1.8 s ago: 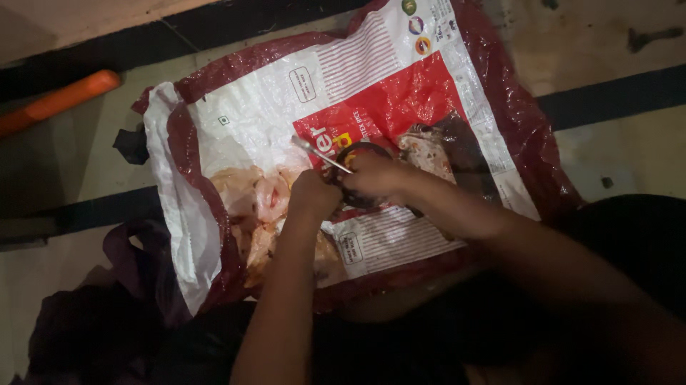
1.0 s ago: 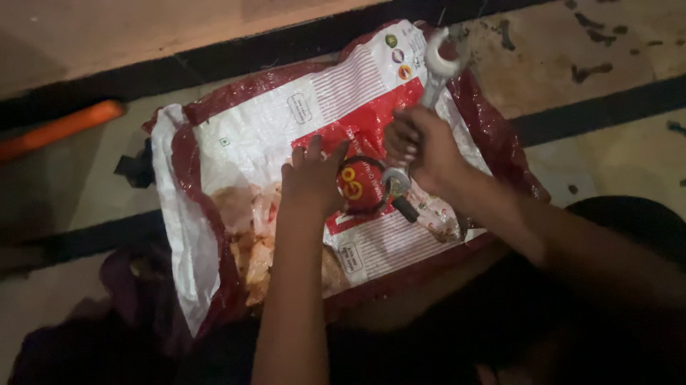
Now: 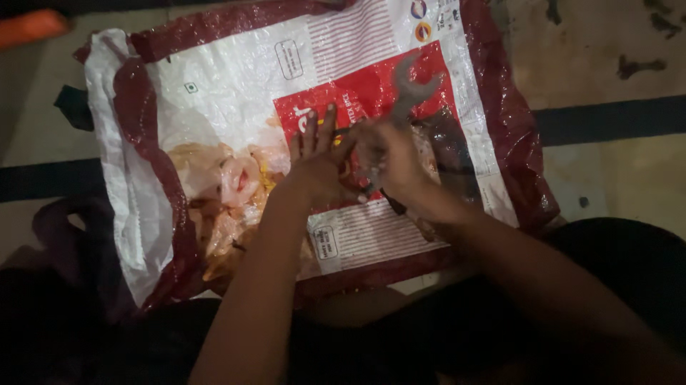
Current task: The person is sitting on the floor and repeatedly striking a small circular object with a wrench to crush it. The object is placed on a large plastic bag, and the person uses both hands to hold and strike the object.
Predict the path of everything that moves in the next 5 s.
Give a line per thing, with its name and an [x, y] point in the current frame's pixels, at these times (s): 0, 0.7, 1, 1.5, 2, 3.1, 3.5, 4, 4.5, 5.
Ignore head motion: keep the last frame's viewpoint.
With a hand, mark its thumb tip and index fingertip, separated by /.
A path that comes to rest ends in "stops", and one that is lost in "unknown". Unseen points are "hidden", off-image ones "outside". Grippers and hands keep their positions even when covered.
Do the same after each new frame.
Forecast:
silver open-ended wrench: [393, 126] [417, 114] [422, 110] [402, 126] [416, 106] [421, 104] [422, 110] [412, 122] [411, 120] [422, 112]
left hand: [364, 208]/[359, 126] [367, 208]/[361, 126] [368, 205]/[359, 125] [366, 206]/[360, 125] [367, 202]/[364, 135] [372, 198]/[362, 117] [374, 197]/[363, 116] [376, 197]/[365, 115] [378, 191]/[353, 111] [376, 195]/[357, 117]
right hand: [377, 115]/[389, 145] [395, 101]/[393, 124] [387, 114]/[383, 138] [386, 112]/[388, 138] [376, 106]/[385, 140] [392, 104]/[396, 133] [391, 110]/[393, 141] [398, 107]/[401, 126] [394, 107]/[387, 132] [398, 99]/[385, 142]

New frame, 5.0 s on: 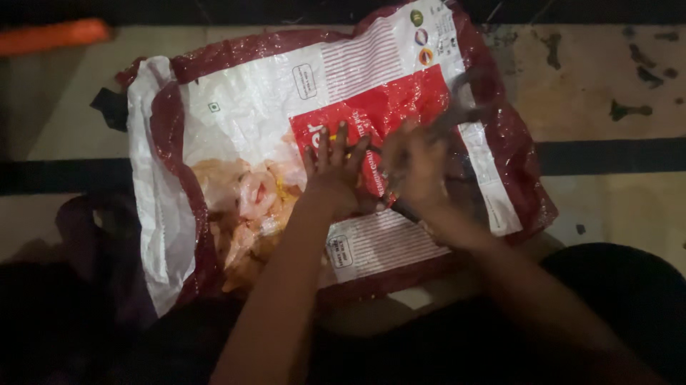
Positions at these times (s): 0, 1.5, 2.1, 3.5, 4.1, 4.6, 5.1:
silver open-ended wrench: [429, 137] [403, 143] [462, 115] [431, 127] [398, 132] [420, 123] [431, 113]
right hand: [406, 125]/[393, 164] [390, 134]/[395, 157] [442, 108]/[433, 142] [413, 112]/[412, 144] [393, 123]/[401, 150] [408, 109]/[412, 137] [409, 120]/[408, 149]

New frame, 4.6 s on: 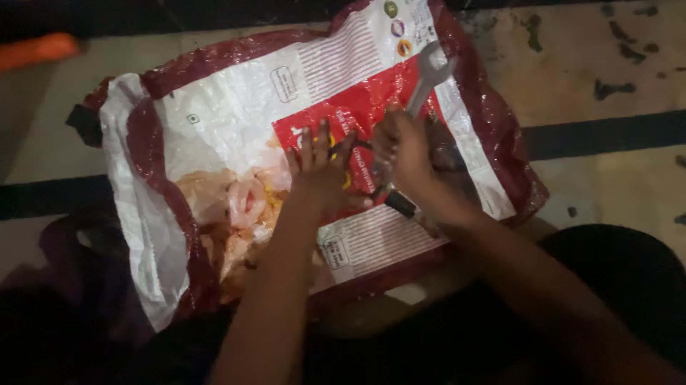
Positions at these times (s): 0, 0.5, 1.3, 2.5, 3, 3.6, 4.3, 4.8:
silver open-ended wrench: [409, 112] [420, 101] [431, 102] [421, 120] [398, 122] [440, 96] [426, 108] [435, 107]
right hand: [396, 98]/[402, 128] [397, 110]/[399, 140] [397, 101]/[403, 137] [383, 131]/[385, 152] [380, 117]/[390, 141] [395, 103]/[401, 134] [394, 107]/[398, 133] [396, 104]/[396, 119]

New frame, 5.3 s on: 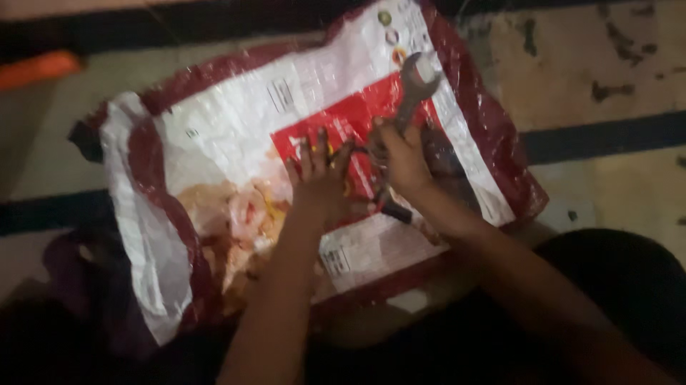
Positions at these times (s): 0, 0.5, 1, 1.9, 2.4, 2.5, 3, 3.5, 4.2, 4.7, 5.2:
silver open-ended wrench: [401, 123] [467, 88] [464, 89] [409, 122] [443, 122] [392, 123] [448, 92] [437, 86] [485, 167] [437, 194] [463, 184]
black ring: [356, 178] [353, 173] [357, 176] [353, 177] [361, 177] [352, 172] [362, 175] [352, 179] [382, 204] [365, 183] [344, 190]
left hand: [375, 211]/[350, 139] [374, 207]/[345, 135] [374, 211]/[350, 136] [375, 215]/[348, 136] [375, 213]/[353, 137] [384, 202]/[347, 133] [381, 211]/[354, 135] [357, 174]/[339, 137] [366, 200]/[386, 180] [349, 175]/[352, 160] [356, 187]/[302, 152]
right hand: [386, 106]/[390, 126] [417, 93]/[414, 125] [442, 82]/[443, 110] [392, 117]/[397, 139] [397, 98]/[397, 131] [377, 121]/[376, 145] [426, 83]/[431, 117] [415, 91]/[422, 121] [488, 156]/[471, 148] [435, 200]/[428, 177] [463, 178]/[453, 177]

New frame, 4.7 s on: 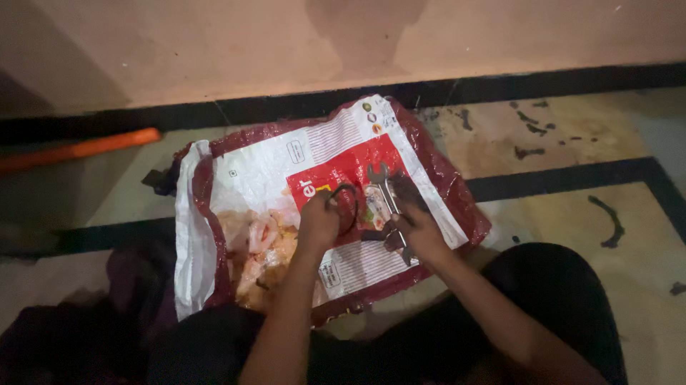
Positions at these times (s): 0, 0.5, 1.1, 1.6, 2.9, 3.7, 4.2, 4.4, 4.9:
silver open-ended wrench: [394, 214] [416, 210] [389, 226] [376, 190] [391, 164] [378, 178] [397, 169] [370, 189] [383, 181]
black ring: [342, 210] [326, 212] [330, 216] [328, 215] [339, 228] stops
left hand: [329, 203]/[332, 194] [334, 210]/[295, 185] [341, 242]/[310, 201] [345, 241]/[309, 192] [353, 261]/[331, 203] [349, 254]/[328, 203] [352, 249]/[329, 204] [352, 260]/[331, 205] [354, 259]/[330, 206]
right hand: [393, 217]/[388, 203] [415, 205]/[408, 206] [387, 221]/[380, 221] [363, 166]/[379, 186] [377, 151]/[384, 181] [359, 166]/[366, 188] [384, 167]/[388, 188] [351, 172]/[357, 183] [369, 172]/[375, 187]

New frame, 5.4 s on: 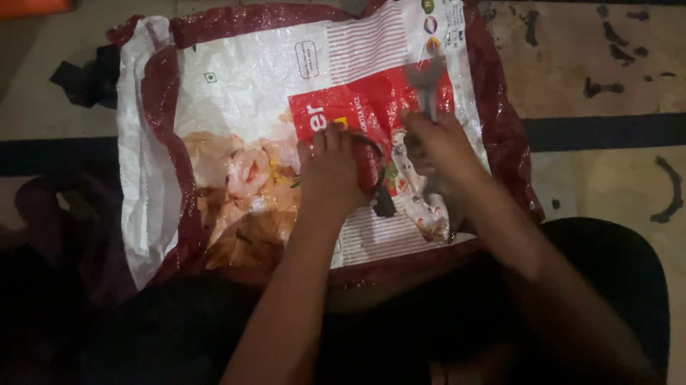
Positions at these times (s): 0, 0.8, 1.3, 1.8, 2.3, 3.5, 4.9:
silver open-ended wrench: [428, 115] [411, 163] [486, 117] [482, 114] [458, 125] [415, 111] [408, 106]
black ring: [357, 166] [352, 180] [351, 183] [350, 182] [349, 181] [347, 184] [379, 136]
left hand: [367, 200]/[340, 135] [329, 152]/[324, 144] [383, 204]/[361, 137] [381, 217]/[368, 139] [378, 214]/[367, 137] [273, 113]/[247, 75] [323, 180]/[310, 169]
right hand: [406, 118]/[419, 138] [412, 180]/[421, 171] [469, 95]/[461, 131] [466, 106]/[460, 139] [422, 117]/[425, 151] [391, 121]/[395, 133] [399, 128]/[407, 116]

